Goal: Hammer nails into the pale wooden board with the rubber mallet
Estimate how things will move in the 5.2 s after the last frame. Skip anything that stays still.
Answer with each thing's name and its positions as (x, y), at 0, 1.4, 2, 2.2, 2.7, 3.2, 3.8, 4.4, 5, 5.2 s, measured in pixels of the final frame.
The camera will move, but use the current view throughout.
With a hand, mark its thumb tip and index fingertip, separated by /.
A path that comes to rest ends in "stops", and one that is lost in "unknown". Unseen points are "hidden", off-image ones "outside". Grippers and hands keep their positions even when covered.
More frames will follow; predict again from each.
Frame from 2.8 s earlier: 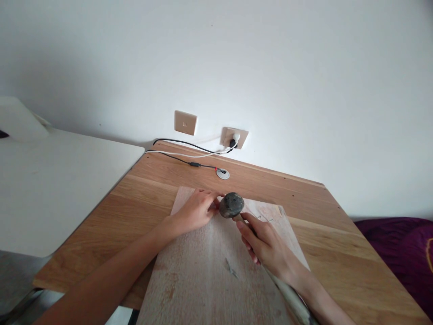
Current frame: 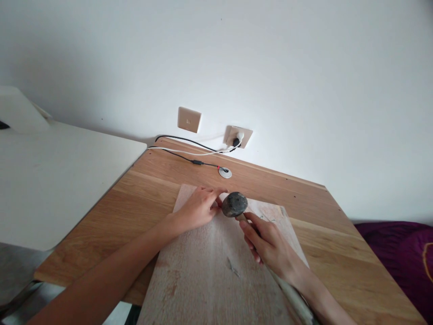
rubber mallet: (242, 218) (261, 245) stops
small metal nail: hidden hidden (236, 245) (225, 200) (217, 198) (218, 201) (217, 203) stops
left hand: (218, 207)/(230, 195) (233, 268)/(242, 268) (231, 246)/(239, 246) (223, 203)/(228, 204) (215, 198)/(218, 201) (216, 202)/(219, 205) (216, 204)/(219, 207) (214, 205)/(218, 209) (211, 205)/(220, 201) (213, 207)/(221, 198)
right hand: (240, 223)/(238, 230) (259, 248)/(252, 255) (260, 247)/(251, 251) stops

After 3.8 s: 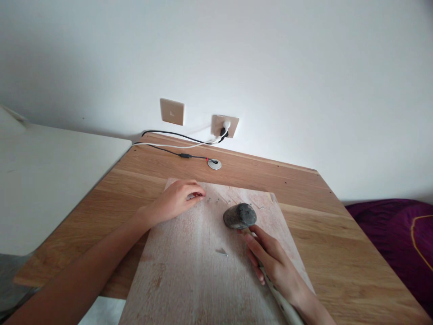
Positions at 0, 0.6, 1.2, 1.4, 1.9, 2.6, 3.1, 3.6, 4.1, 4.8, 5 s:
left hand: (202, 196)/(205, 198) (200, 197)/(204, 200) (198, 197)/(206, 193) (199, 199)/(207, 189) (198, 198)/(207, 189) (199, 198)/(207, 192) (198, 199)/(207, 192) (202, 199)/(197, 200) (200, 197)/(197, 203) stops

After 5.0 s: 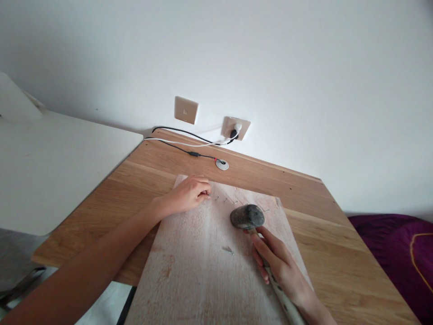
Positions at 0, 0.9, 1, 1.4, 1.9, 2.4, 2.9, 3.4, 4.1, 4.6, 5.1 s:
rubber mallet: (254, 233) (253, 233) (253, 233) (253, 233) (253, 233) (240, 212) (227, 199) (223, 201) (224, 199) (248, 225) (252, 231)
left hand: (210, 196)/(205, 200) (210, 196)/(205, 200) (210, 196)/(205, 200) (210, 196)/(205, 200) (209, 196)/(205, 200) (208, 196)/(208, 199) (213, 200)/(212, 185) (212, 202)/(216, 181) (212, 202)/(216, 182) (218, 216)/(218, 218) (239, 259)/(232, 262)
right hand: (251, 233)/(243, 238) (251, 233)/(244, 238) (251, 234)/(244, 239) (251, 234)/(243, 238) (251, 233)/(244, 236) (238, 215)/(231, 219) (222, 200)/(223, 210) (219, 202)/(222, 213) (219, 200)/(221, 211) (245, 226)/(240, 229) (248, 233)/(243, 237)

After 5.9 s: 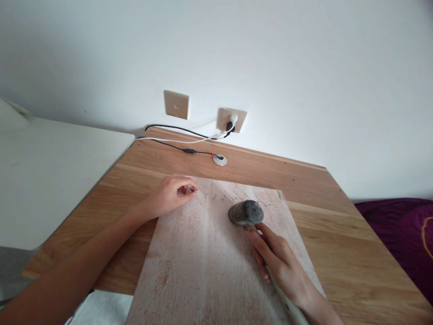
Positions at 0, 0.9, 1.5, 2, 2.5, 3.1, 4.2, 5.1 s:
rubber mallet: (252, 229) (247, 221) (218, 198) (214, 199) (216, 198) (214, 202) (215, 202) (211, 203)
left hand: (194, 192)/(197, 194) (195, 194)/(199, 189) (196, 196)/(198, 188) (193, 194)/(198, 189) (193, 193)/(200, 187) (193, 192)/(202, 179) (192, 192)/(200, 184) (189, 192)/(200, 180)
right hand: (249, 231)/(246, 239) (240, 223)/(234, 226) (208, 201)/(212, 213) (206, 202)/(210, 213) (207, 202)/(212, 214) (206, 207)/(213, 220) (205, 207)/(211, 220) (202, 206)/(206, 217)

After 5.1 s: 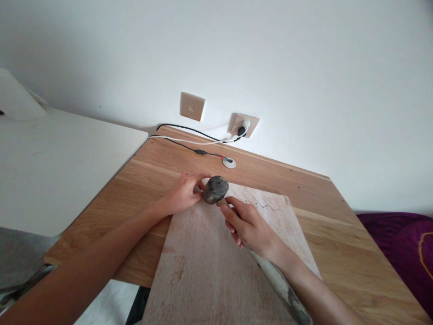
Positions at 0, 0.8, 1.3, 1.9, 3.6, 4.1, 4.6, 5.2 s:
rubber mallet: (223, 204) (243, 221) (288, 255) (270, 259) (411, 284) stops
pale wooden board: (231, 247) (231, 247) (231, 247) (231, 247) (331, 268) (378, 279) (382, 281) (382, 281)
left hand: (202, 192)/(214, 180) (207, 194)/(214, 179) (210, 193)/(216, 178) (210, 191)/(215, 179) (243, 187)/(245, 183) (270, 197)/(278, 191) (258, 182)/(251, 186) (258, 190)/(252, 191)
right hand: (220, 205)/(221, 217) (241, 223)/(242, 226) (295, 251)/(283, 251) (278, 249)/(270, 249) unknown

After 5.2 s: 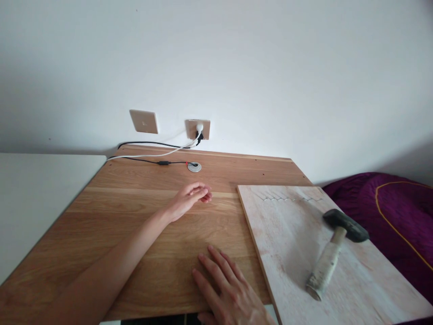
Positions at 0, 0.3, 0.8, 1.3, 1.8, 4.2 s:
pale wooden board: (313, 245) (313, 245) (313, 245) (313, 245) (313, 245) (271, 246)
right hand: (198, 316)/(191, 273) (196, 306)/(187, 270) (195, 291)/(186, 265) (194, 291)/(186, 265) (195, 291)/(186, 266) (344, 268)/(334, 266)

